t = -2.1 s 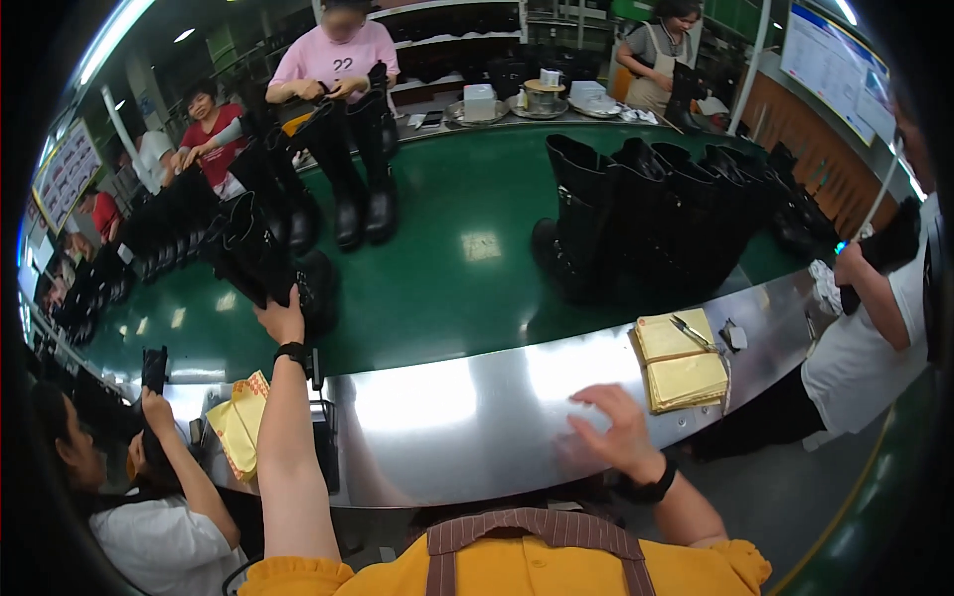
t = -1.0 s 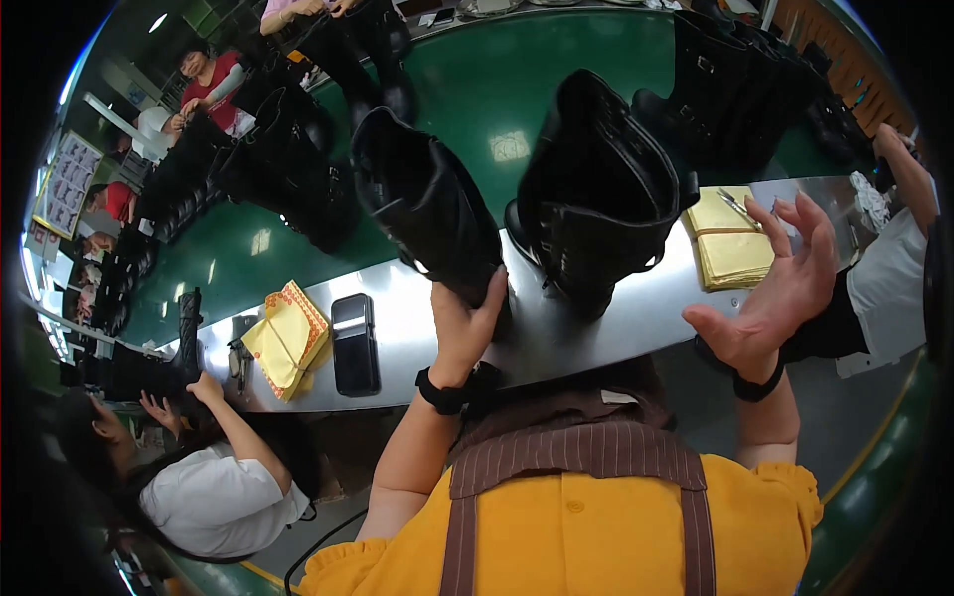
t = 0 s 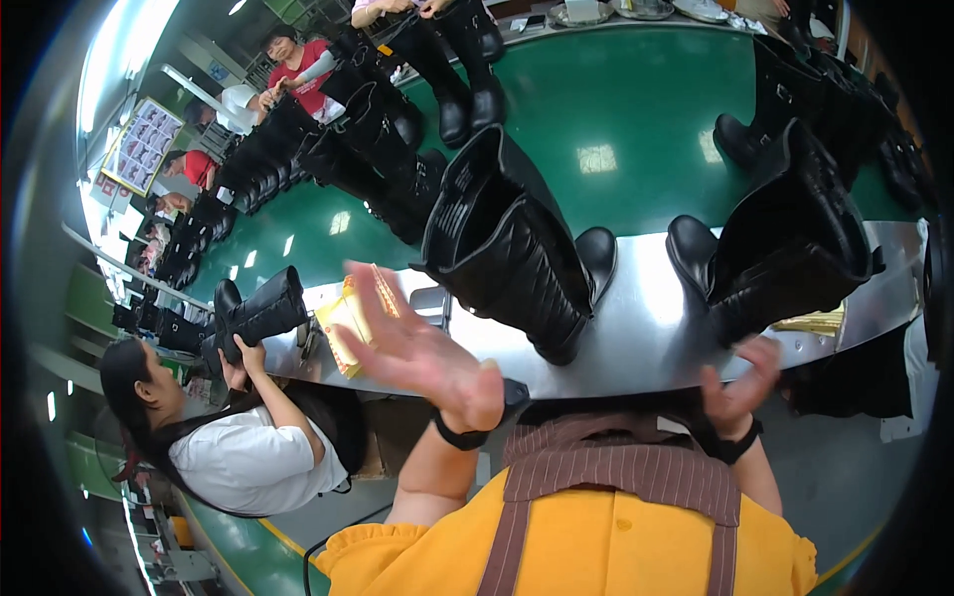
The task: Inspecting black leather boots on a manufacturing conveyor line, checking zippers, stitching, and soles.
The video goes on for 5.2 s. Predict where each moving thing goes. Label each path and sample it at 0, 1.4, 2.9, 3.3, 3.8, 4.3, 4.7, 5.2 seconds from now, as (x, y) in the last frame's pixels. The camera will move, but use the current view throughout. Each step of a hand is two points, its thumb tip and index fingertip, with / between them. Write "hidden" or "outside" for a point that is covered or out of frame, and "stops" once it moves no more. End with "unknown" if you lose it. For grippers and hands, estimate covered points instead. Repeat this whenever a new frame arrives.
black quilted leather boot: (514, 253) (491, 240) (501, 242) (501, 242) (501, 242) (501, 242) (501, 242) (499, 260)
black quilted leather boot: (775, 246) (775, 246) (791, 242) (787, 238) (788, 242) (799, 238) (759, 256) (739, 276)
left hand: (499, 351)/(345, 311) (552, 322)/(538, 300) (620, 339)/(616, 303) (685, 319)/(674, 302) (737, 296)/(730, 323) (793, 267)/(790, 316) (568, 374)/(535, 369) (575, 303)/(576, 277)
right hand: (705, 359)/(739, 336) (577, 324)/(587, 332) (807, 280)/(872, 242) (788, 311)/(853, 251) (722, 330)/(731, 304) (708, 328)/(723, 287) (712, 346)/(717, 301) (692, 326)/(677, 302)

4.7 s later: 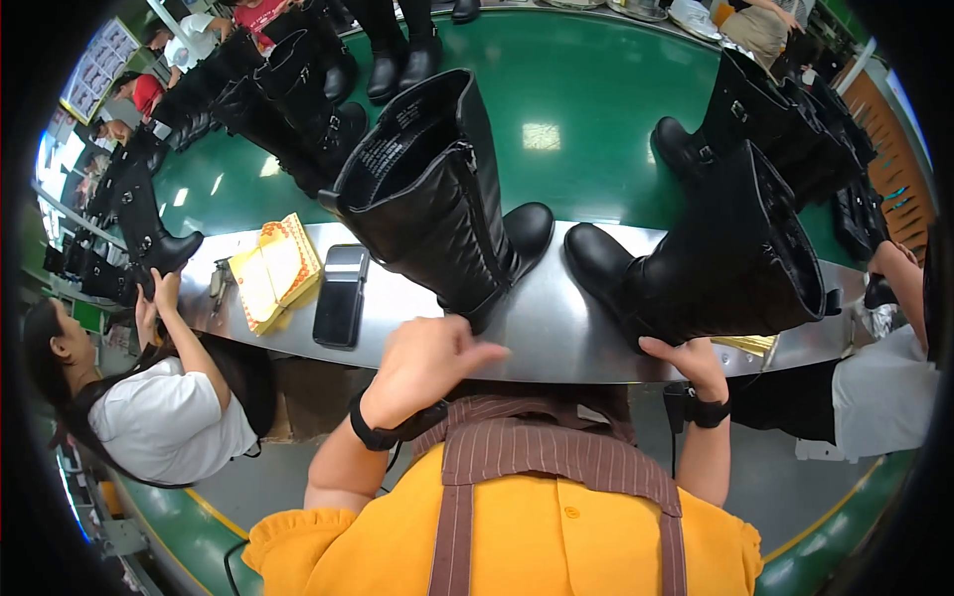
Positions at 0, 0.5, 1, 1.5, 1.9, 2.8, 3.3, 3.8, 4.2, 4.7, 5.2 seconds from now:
black quilted leather boot: (440, 209) (436, 225) (449, 237) (547, 314) (562, 262) (514, 108) (512, 112) (603, 196) (610, 127) (523, 324) (527, 367)
black quilted leather boot: (708, 268) (688, 284) (697, 287) (667, 354) (677, 286) (603, 109) (598, 111) (693, 197) (660, 163) (639, 322) (646, 388)
left hand: (492, 355)/(457, 345) (510, 282)/(514, 255) (521, 292)/(535, 266) (490, 211)/(532, 211) (482, 190)/(528, 188) (474, 191)/(505, 185) (471, 189)/(503, 184) (515, 210)/(552, 208) (523, 204)/(566, 203) (459, 175)/(546, 192) (526, 298)/(561, 267)
right hand: (643, 345)/(654, 301) (628, 324)/(615, 296) (634, 331)/(605, 307) (619, 273)/(602, 234) (627, 217)/(589, 198) (636, 208)/(611, 198) (638, 207)/(610, 199) (612, 276)/(615, 220) (619, 276)/(604, 208) (644, 301)/(655, 267) (644, 366)/(653, 338)

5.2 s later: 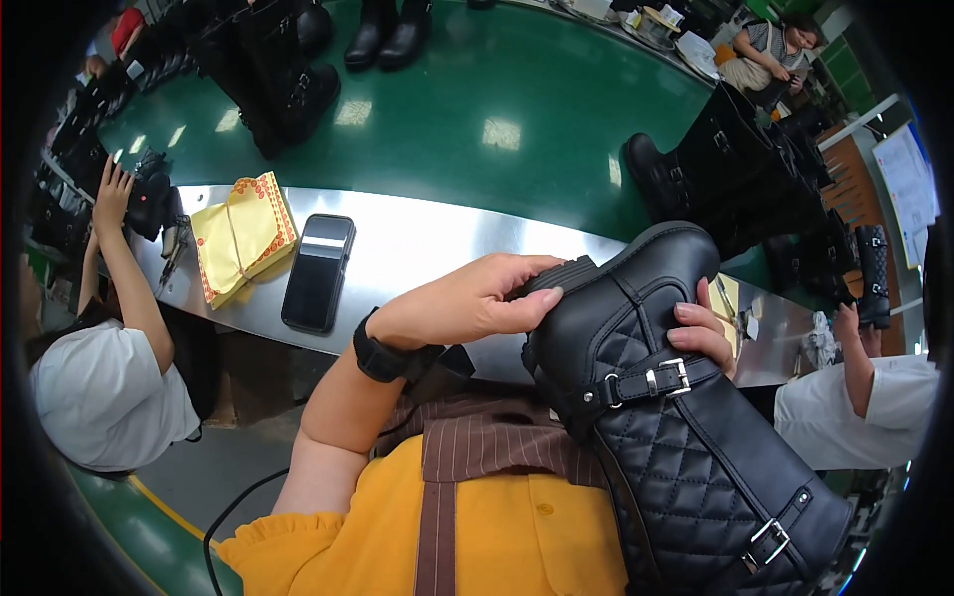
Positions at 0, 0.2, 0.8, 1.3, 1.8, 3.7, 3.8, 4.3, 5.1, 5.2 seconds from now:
black quilted leather boot: (546, 375) (584, 394) (597, 162) (587, 62) stops
black quilted leather boot: (678, 402) (704, 393) (577, 20) (520, 33) stops
black quilted leather boot: (701, 161) (701, 161) (701, 161) (701, 161) (701, 161) (457, 171) (448, 174) (451, 185) (491, 190) (505, 203)
left hand: (550, 306)/(579, 277) (541, 338)/(588, 254) (444, 206)/(447, 201) (450, 216)/(453, 213) (446, 207)/(449, 204) (503, 302)/(477, 260) (496, 316)/(469, 264) (486, 310)/(475, 280) (494, 318)/(456, 272) (502, 349)/(479, 326)
right hand: (646, 380)/(663, 355) (663, 343)/(691, 311) (544, 49)/(582, 41) (507, 122)/(521, 95) (730, 157)/(759, 115) (642, 352)/(682, 343) (558, 332)/(568, 315) (515, 268)/(521, 299) (594, 372)/(609, 382) (632, 370)/(655, 384)

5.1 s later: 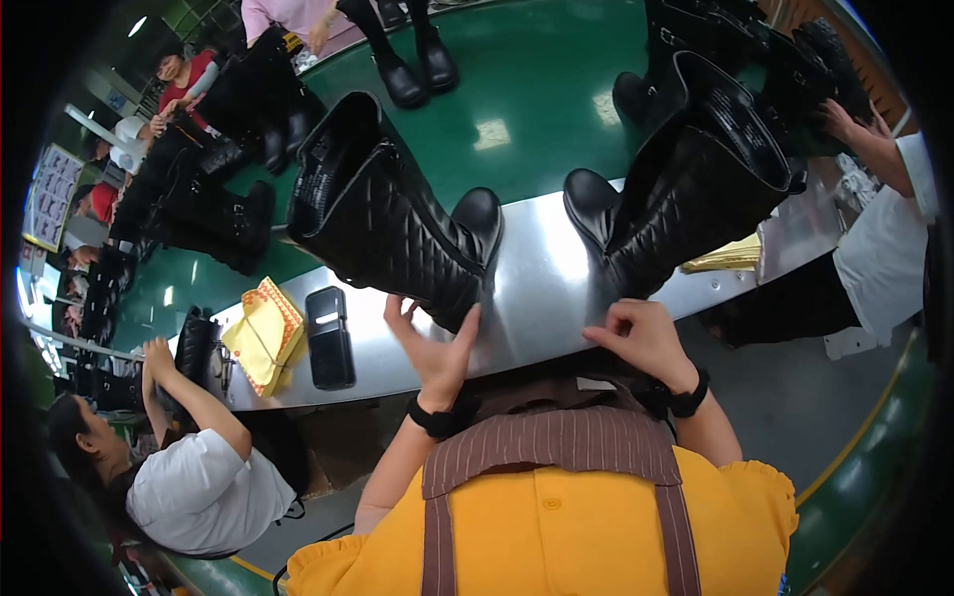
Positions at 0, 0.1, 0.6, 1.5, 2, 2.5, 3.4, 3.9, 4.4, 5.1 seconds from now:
black quilted leather boot: (683, 182) (683, 182) (695, 184) (685, 181) (694, 180) (663, 170) (619, 169) (622, 186) (612, 179) (611, 160)
small brown cleaning block: hidden hidden hidden hidden hidden (773, 204) (767, 195) (654, 241) (643, 232) (618, 241)
left hand: (470, 316)/(414, 293) (470, 343)/(426, 333) (614, 267)/(606, 273) (564, 201)/(533, 196) (573, 237)/(508, 208) (576, 294)/(539, 224) (573, 289)/(530, 238) (601, 300)/(553, 247) (592, 286)/(540, 236) (599, 275)/(540, 229)
right hand: (594, 327)/(617, 330) (636, 308)/(668, 312) (636, 282)/(645, 254) (627, 284)/(634, 257) (647, 285)/(653, 246) (722, 223)/(720, 190) (757, 197)/(767, 185) (636, 238)/(649, 228) (629, 243)/(641, 233) (604, 250)/(619, 236)

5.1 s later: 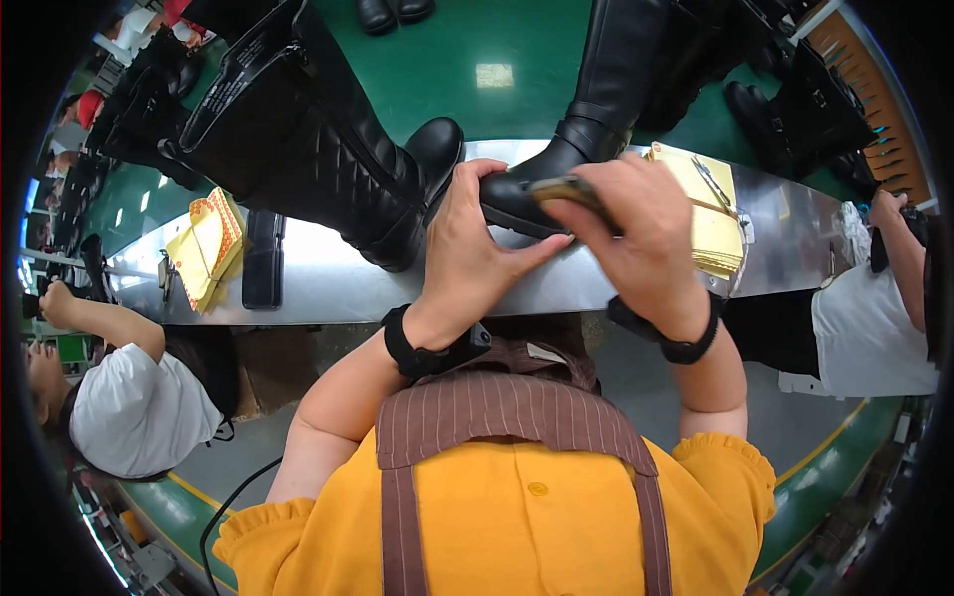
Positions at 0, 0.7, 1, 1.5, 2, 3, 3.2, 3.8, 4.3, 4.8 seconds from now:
black quilted leather boot: (320, 149) (320, 149) (320, 149) (320, 149) (320, 149) (320, 149) (320, 149) (322, 159) (455, 252) (526, 181)
black quilted leather boot: (596, 112) (596, 123) (591, 129) (602, 122) (582, 127) (579, 164) (648, 154) (618, 149) (560, 255) (735, 196)
small brown cleaning block: (574, 200) (622, 182) (618, 221) (553, 214) (617, 211) (763, 232) stops
left hand: (553, 238)/(496, 171) (555, 255)/(501, 186) (552, 259)/(500, 190) (547, 261)/(498, 192) (538, 259)/(486, 193) (479, 299)/(460, 231) (403, 286)/(366, 256) (413, 236)/(407, 204) (430, 211)/(393, 150) (377, 177)/(438, 166)
right hand: (562, 210)/(583, 198) (599, 181)/(620, 186) (585, 220)/(612, 222) (551, 229)/(579, 220) (630, 215)/(642, 199) (628, 200)/(612, 182) (685, 197)/(683, 171) (544, 234)/(542, 210) (513, 243)/(509, 184) (587, 193)/(527, 173)

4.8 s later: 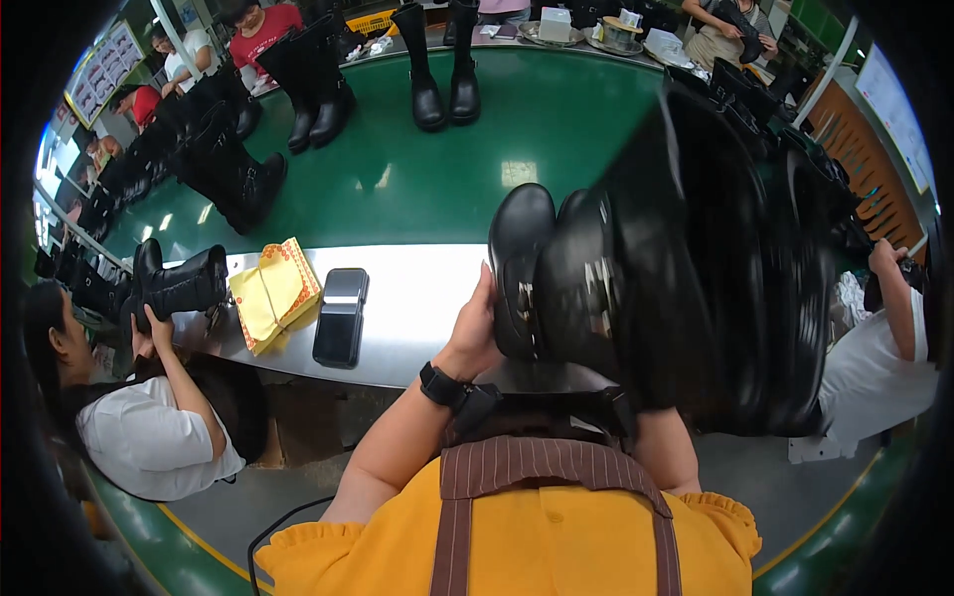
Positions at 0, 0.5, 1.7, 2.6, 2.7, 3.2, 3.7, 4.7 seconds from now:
black quilted leather boot: (596, 283) (474, 175) (488, 178) (523, 97) (526, 90) (541, 60) stops
black quilted leather boot: (753, 291) (588, 176) (594, 171) (547, 128) (550, 89) (503, 61) stops
black quilted leather boot: (666, 139) (666, 139) (666, 139) (666, 139) (666, 139) (666, 139) (666, 139) (517, 211)
left hand: (481, 266)/(531, 265) (433, 275)/(475, 261) (439, 281)/(469, 264) (446, 249)/(457, 247) (452, 255)/(461, 252) (457, 263)/(465, 260) (456, 258)/(462, 255) (516, 292)/(503, 258)
right hand: (647, 294)/(605, 277) (632, 277)/(593, 264) (622, 289)/(587, 276) (537, 151)/(545, 140) (528, 102)/(555, 108) (505, 142)/(518, 112) (607, 169)/(619, 125) (715, 226)/(724, 167)

